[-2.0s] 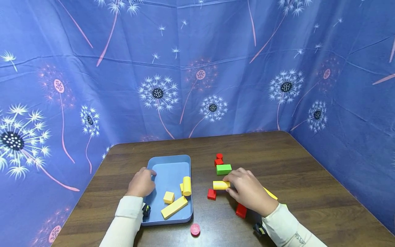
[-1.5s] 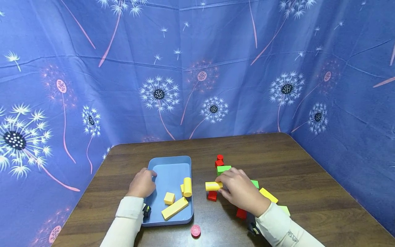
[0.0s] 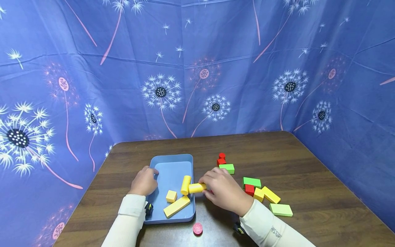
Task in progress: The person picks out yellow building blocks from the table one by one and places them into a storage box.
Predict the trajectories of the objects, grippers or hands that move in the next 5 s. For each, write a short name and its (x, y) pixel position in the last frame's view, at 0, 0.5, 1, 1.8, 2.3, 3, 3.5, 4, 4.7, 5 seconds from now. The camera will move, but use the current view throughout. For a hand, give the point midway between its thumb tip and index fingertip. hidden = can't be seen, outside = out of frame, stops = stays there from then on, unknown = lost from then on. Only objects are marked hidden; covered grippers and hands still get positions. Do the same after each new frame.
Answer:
yellow cylinder block: (197, 188) (193, 190) (187, 192) (182, 197) stops
yellow cylinder block: (186, 185) (178, 189) (179, 187) (179, 187) (179, 187) (180, 184) stops
right hand: (205, 190) (200, 192) (196, 194) (190, 197) (191, 197) (190, 195) (191, 194) (190, 194) (202, 195) (212, 196)

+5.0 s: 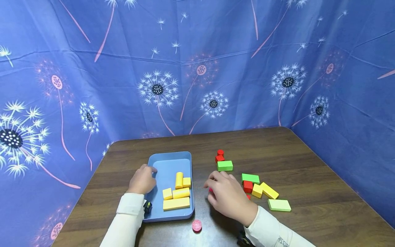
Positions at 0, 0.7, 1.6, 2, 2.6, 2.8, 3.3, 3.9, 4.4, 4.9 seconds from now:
yellow cube block: (257, 191) hidden hidden (244, 183) (208, 185) (198, 189) (184, 205) (182, 208) (184, 208) (185, 209)
right hand: (211, 193) (242, 191) (259, 191) (249, 184) (210, 187) (199, 192) (184, 210) (185, 211) (186, 212) (205, 198)

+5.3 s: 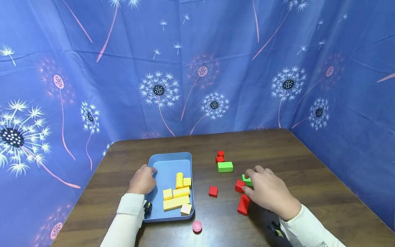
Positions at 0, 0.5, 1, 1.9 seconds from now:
yellow rectangular block: (267, 190) (264, 188) (263, 188) (209, 184)
right hand: (250, 186) (268, 192) (269, 192) (217, 185)

